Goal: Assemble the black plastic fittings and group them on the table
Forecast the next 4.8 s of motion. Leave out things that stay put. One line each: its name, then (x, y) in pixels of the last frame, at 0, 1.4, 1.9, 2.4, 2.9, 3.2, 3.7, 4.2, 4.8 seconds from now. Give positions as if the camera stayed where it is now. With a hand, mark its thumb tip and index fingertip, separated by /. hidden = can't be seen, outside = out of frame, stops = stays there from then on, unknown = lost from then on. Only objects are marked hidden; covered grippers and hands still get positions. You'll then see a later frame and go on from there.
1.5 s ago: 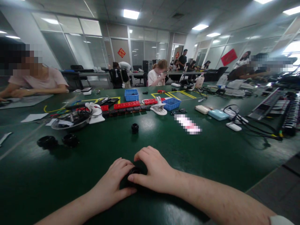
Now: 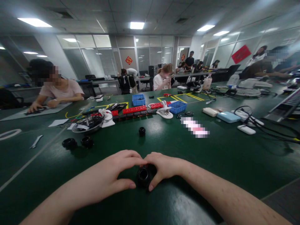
black plastic fitting body: (148, 175) (142, 178) (149, 175) (149, 175) (148, 177) (148, 175) (151, 172) (146, 174) (149, 175)
left hand: (132, 182)/(147, 164) (141, 179)/(152, 172) (145, 180)/(149, 172) (149, 171)/(139, 166) (139, 182)/(153, 177) (145, 186)/(148, 173) (156, 177)/(143, 167) (146, 185)/(151, 171) (146, 191)/(149, 174)

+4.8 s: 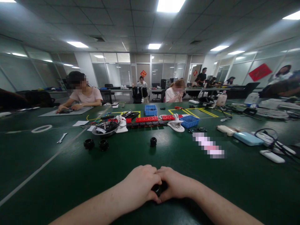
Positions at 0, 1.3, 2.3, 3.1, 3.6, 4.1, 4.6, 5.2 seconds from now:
left hand: (158, 204)/(161, 187) (153, 200)/(161, 187) (153, 194)/(163, 191) (162, 195)/(151, 182) unknown
right hand: (158, 205)/(152, 188) (157, 204)/(151, 189) (159, 204)/(152, 190) (157, 204)/(152, 188) (157, 203)/(150, 184) (157, 204)/(147, 182) (157, 204)/(154, 188) (157, 203)/(156, 187)

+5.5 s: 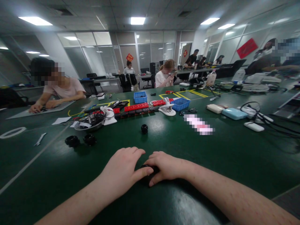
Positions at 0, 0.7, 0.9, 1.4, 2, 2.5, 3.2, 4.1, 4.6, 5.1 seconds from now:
black plastic cap nut: (146, 170) (148, 171) (148, 170) (145, 178) (147, 170) (143, 173) (149, 171) (145, 176) (149, 172) (146, 171)
left hand: (151, 170)/(147, 158) (149, 178)/(146, 169) (151, 176)/(144, 168) (142, 183)/(158, 175) (150, 178)/(145, 169) (146, 183)/(156, 169) (154, 181)/(145, 168) (144, 183)/(154, 175) (152, 185)/(146, 168) (150, 171)/(154, 162)

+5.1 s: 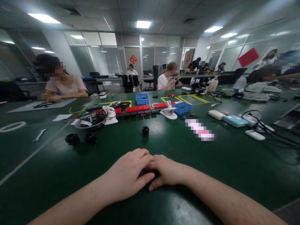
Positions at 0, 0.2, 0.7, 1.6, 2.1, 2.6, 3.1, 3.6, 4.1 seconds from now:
left hand: (151, 174)/(155, 165) (142, 181)/(158, 177) (145, 181)/(154, 175) (157, 181)/(141, 168) (142, 181)/(159, 180) (150, 185)/(150, 171) (154, 182)/(146, 171) (142, 183)/(157, 176) (147, 183)/(152, 173)

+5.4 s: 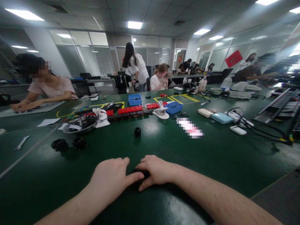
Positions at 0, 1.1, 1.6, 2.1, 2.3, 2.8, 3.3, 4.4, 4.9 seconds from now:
black plastic fitting body: (141, 176) (133, 166) (134, 167) (132, 160) (132, 159) (132, 159) (132, 160) (132, 160) (135, 162)
black plastic cap nut: (136, 173) (140, 164) (143, 153) (147, 149) (148, 152) (148, 150) (148, 157) (148, 156) (150, 152)
left hand: (140, 171)/(127, 166) (142, 176)/(141, 162) (140, 175)/(139, 164) (135, 166)/(138, 157) (138, 166)/(139, 153) (139, 165)/(138, 156) (139, 165)/(138, 156) (140, 166)/(137, 152) (138, 165)/(136, 156)
right hand: (139, 193)/(138, 175) (135, 177)/(135, 160) (140, 159)/(140, 147) (143, 155)/(143, 143) (143, 156)/(146, 150) (146, 155)/(150, 155) (149, 162)/(149, 158) (141, 159)/(143, 148) (143, 151)/(142, 145)

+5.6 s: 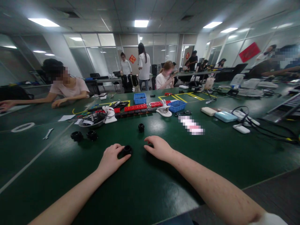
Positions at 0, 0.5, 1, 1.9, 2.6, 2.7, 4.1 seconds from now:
black plastic fitting body: (126, 152) (75, 160) (66, 153) (70, 149) stops
left hand: (130, 154)/(127, 149) (83, 157)/(76, 156) (74, 150)/(64, 153) (76, 147)/(65, 150) unknown
right hand: (145, 146)/(144, 141) (144, 147)/(143, 141) (144, 150)/(143, 139) (145, 154)/(144, 142) stops

